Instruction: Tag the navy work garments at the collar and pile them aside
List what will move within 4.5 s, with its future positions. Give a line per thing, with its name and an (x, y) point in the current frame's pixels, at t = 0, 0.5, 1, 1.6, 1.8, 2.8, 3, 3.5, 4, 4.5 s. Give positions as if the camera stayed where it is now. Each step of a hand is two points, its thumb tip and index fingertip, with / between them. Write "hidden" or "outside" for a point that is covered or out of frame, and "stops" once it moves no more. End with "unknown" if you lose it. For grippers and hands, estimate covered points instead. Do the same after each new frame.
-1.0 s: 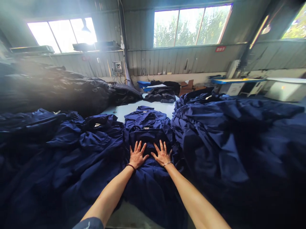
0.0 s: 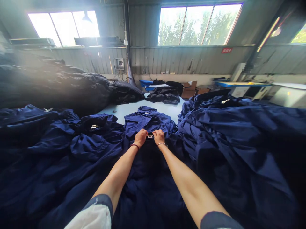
navy work garment: (150, 175) (150, 179) (150, 183) stops
left hand: (147, 134)/(148, 135) (146, 140)/(147, 138) (145, 142)/(147, 141) (150, 140)/(147, 140) (149, 140)/(146, 140) (150, 139)/(150, 142) (151, 142)/(150, 142) (151, 143)/(151, 143) (152, 144)/(151, 145) (152, 143)/(151, 147)
right hand: (154, 133)/(152, 134) (152, 139)/(152, 137) (153, 141)/(153, 141) (154, 141)/(153, 140) (155, 140)/(153, 141) stops

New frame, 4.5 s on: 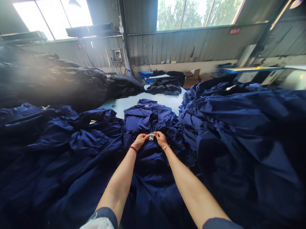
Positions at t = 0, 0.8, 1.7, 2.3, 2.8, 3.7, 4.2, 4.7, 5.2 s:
navy work garment: (151, 175) (151, 180) (152, 174) (154, 183) (152, 215) hidden outside (13, 202) (71, 161)
left hand: (151, 136)/(151, 139) (151, 140)/(149, 135) (142, 143)/(139, 124) (142, 141)/(145, 140) (139, 144)/(144, 138) (56, 137)/(65, 122) outside (33, 105)/(42, 104) (72, 112)/(76, 108)
right hand: (154, 132)/(153, 135) (154, 134)/(153, 130) (158, 143)/(162, 127) (161, 145)/(158, 141) (159, 145)/(155, 134) (102, 133)/(104, 122) unknown

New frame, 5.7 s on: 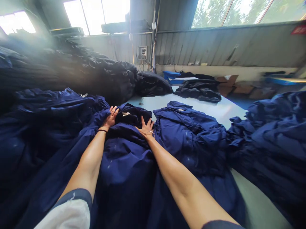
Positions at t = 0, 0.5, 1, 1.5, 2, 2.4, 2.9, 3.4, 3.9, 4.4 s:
navy work garment: (125, 162) (127, 158) (142, 165) (129, 162) stops
navy work garment: (191, 140) (191, 140) (191, 140) (192, 149) (194, 152) (195, 155) (195, 151) (196, 149) (195, 149) (196, 145)
right hand: (134, 127)/(143, 117) (134, 128)/(141, 120) (156, 124)/(159, 115) (184, 148)/(184, 138) (227, 167)/(222, 160) (207, 169)/(206, 153) (207, 149)/(203, 145) (211, 141)/(206, 142) (208, 147)/(204, 143) unknown

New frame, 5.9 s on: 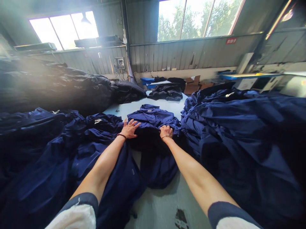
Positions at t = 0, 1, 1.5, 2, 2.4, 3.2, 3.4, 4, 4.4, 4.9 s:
navy work garment: (154, 137) (152, 136) (154, 147) (155, 155) (156, 156) (156, 166) (156, 167) (156, 170) stops
left hand: (135, 135)/(140, 124) (132, 128)/(137, 127) (131, 156)/(136, 157) (147, 185)/(144, 177) (144, 158)/(146, 148) unknown
right hand: (161, 132)/(159, 131) (166, 128)/(165, 126) (168, 157)/(171, 159) (168, 158)/(173, 161) (171, 148)/(168, 144) unknown

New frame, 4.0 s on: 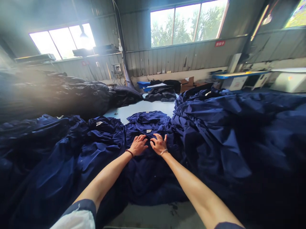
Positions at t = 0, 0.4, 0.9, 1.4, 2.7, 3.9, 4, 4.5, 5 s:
left hand: (148, 147)/(148, 140) (147, 134)/(147, 132) (146, 132)/(146, 129) (144, 133)/(146, 132) (147, 131)/(146, 132) (146, 131)/(145, 131) (145, 132)/(145, 131) (147, 133)/(148, 134) (147, 132)/(148, 135)
right hand: (151, 141)/(150, 141) (151, 132)/(150, 132) (151, 132)/(151, 129) (152, 134)/(152, 133) (152, 131)/(152, 134) (150, 132)/(151, 133) (150, 132)/(151, 133) (151, 131)/(151, 133) (152, 130)/(151, 133)

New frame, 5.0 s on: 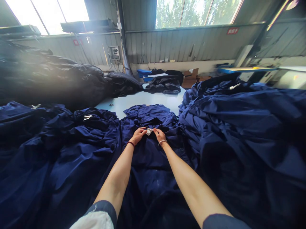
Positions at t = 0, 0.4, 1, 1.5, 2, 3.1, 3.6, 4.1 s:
navy work garment: (149, 172) (149, 170) (150, 168) (149, 168) (148, 167) (150, 178) (149, 186) (123, 213)
left hand: (147, 131)/(148, 134) (147, 130)/(147, 135) (144, 128)/(147, 132) (146, 136)/(142, 126) (138, 141)/(133, 122) (137, 141)/(140, 139) (127, 144)/(131, 130) (70, 131)/(69, 111)
right hand: (153, 129)/(152, 132) (151, 130)/(152, 132) (154, 128)/(152, 131) (151, 131)/(154, 122) (155, 139)/(162, 124) (161, 142)/(156, 140) (158, 137)/(158, 129) (123, 122)/(129, 112)

